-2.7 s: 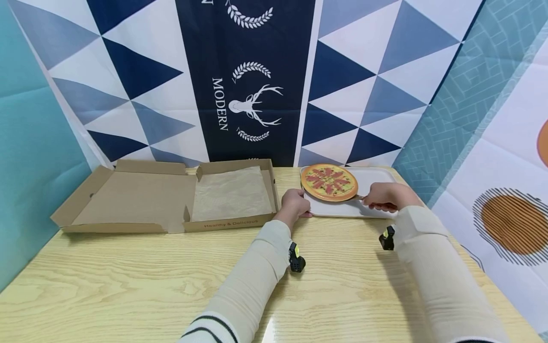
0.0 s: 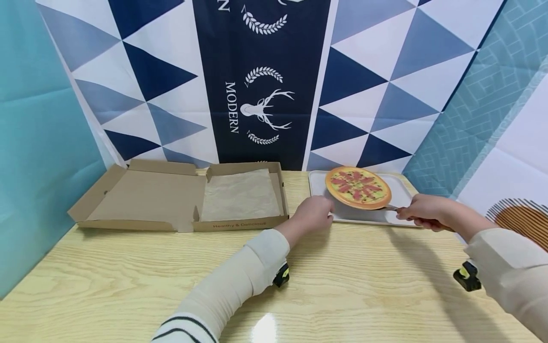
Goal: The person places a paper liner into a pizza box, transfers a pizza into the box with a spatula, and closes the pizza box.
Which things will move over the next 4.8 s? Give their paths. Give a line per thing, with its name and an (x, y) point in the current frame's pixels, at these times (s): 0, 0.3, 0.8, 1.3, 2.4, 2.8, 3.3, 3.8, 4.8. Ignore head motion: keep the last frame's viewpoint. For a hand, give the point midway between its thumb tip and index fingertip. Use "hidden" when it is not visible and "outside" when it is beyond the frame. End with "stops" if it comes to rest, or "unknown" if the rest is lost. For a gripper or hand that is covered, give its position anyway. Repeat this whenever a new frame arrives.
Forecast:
round pizza: (358, 188) (358, 188) (355, 190) (349, 191) (333, 188) (325, 187) (314, 187) (301, 188) (285, 191)
metal spatula with wooden handle: (390, 208) (391, 208) (389, 209) (384, 209) (368, 205) (360, 205) (351, 202) (339, 202) (323, 203)
left hand: (340, 217) (341, 224) (336, 224) (319, 220) (288, 215) (276, 212) (265, 212) (255, 218) (231, 216)
right hand: (411, 221) (414, 221) (414, 222) (410, 221) (395, 216) (386, 215) (376, 213) (365, 211) (348, 212)

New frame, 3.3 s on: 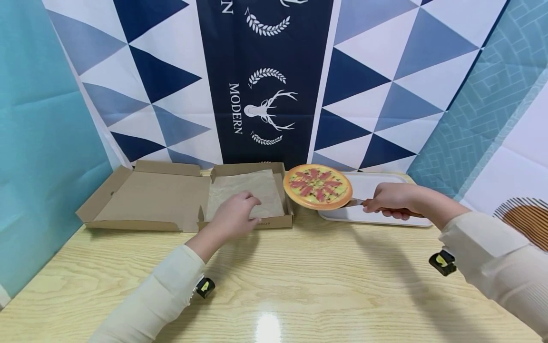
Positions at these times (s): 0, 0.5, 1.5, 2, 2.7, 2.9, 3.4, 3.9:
round pizza: (318, 187) (305, 188) (289, 190) (281, 191) (269, 192) (266, 193) (256, 191) (251, 195)
metal spatula with wooden handle: (355, 202) (343, 201) (327, 203) (319, 202) (306, 202) (302, 202) (289, 199) (282, 200)
left hand: (269, 212) (259, 218) (235, 216) (224, 214) (220, 221) stops
right hand: (381, 212) (369, 211) (352, 212) (344, 210) (329, 210) (323, 209) (309, 204) (300, 204)

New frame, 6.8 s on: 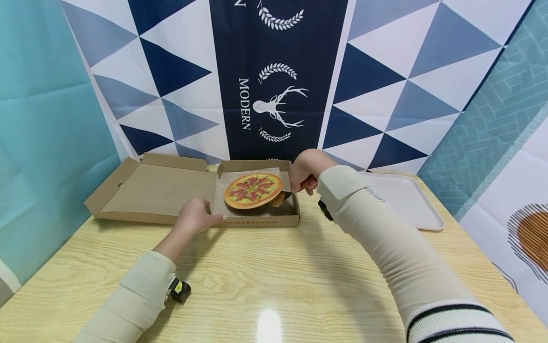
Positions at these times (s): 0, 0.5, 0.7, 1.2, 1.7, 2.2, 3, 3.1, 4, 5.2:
metal spatula with wooden handle: (283, 196) (291, 198) (294, 198) (299, 198) (306, 196) (316, 187) (324, 188) (325, 189) (331, 202) (339, 211)
right hand: (310, 192) (320, 194) (323, 193) (326, 190) (331, 184) (343, 173) (359, 187) (360, 189) (364, 211) (375, 221)

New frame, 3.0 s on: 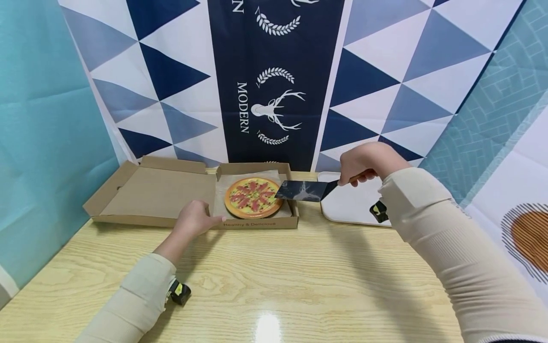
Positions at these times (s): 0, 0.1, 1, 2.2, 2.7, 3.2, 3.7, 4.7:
metal spatula with wooden handle: (322, 190) (323, 191) (329, 203) (337, 212) (344, 213) (349, 216) (357, 216) (383, 216)
left hand: (226, 220) (226, 220) (224, 220) (225, 214) (242, 214) (255, 218) (264, 221) (287, 224)
right hand: (356, 188) (358, 190) (361, 212) (372, 222) (378, 224) (381, 228) (391, 230) (416, 233)

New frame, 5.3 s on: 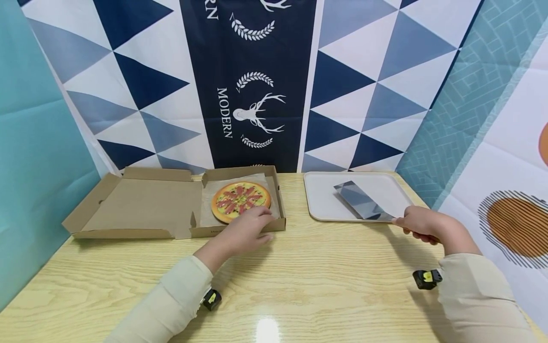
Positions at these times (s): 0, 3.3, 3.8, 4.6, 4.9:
metal spatula with wooden handle: (378, 212) hidden (404, 211) stops
left hand: (283, 229) (317, 223) (314, 223) (295, 216) (286, 217)

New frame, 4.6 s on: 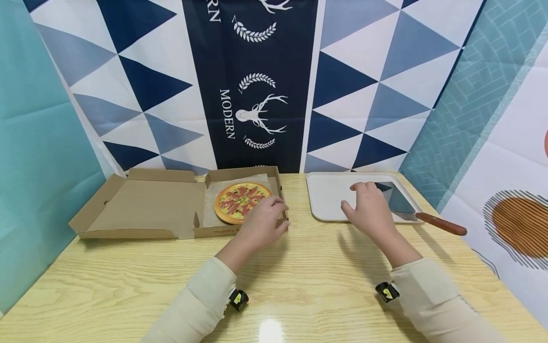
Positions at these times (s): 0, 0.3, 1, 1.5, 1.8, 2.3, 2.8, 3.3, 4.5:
left hand: (297, 216) (289, 217) (270, 216) (264, 215) (260, 216) (257, 216) (253, 215) (244, 214) (199, 220)
right hand: (358, 196) (348, 195) (325, 195) (315, 197) (310, 198) (303, 199) (295, 204) stops

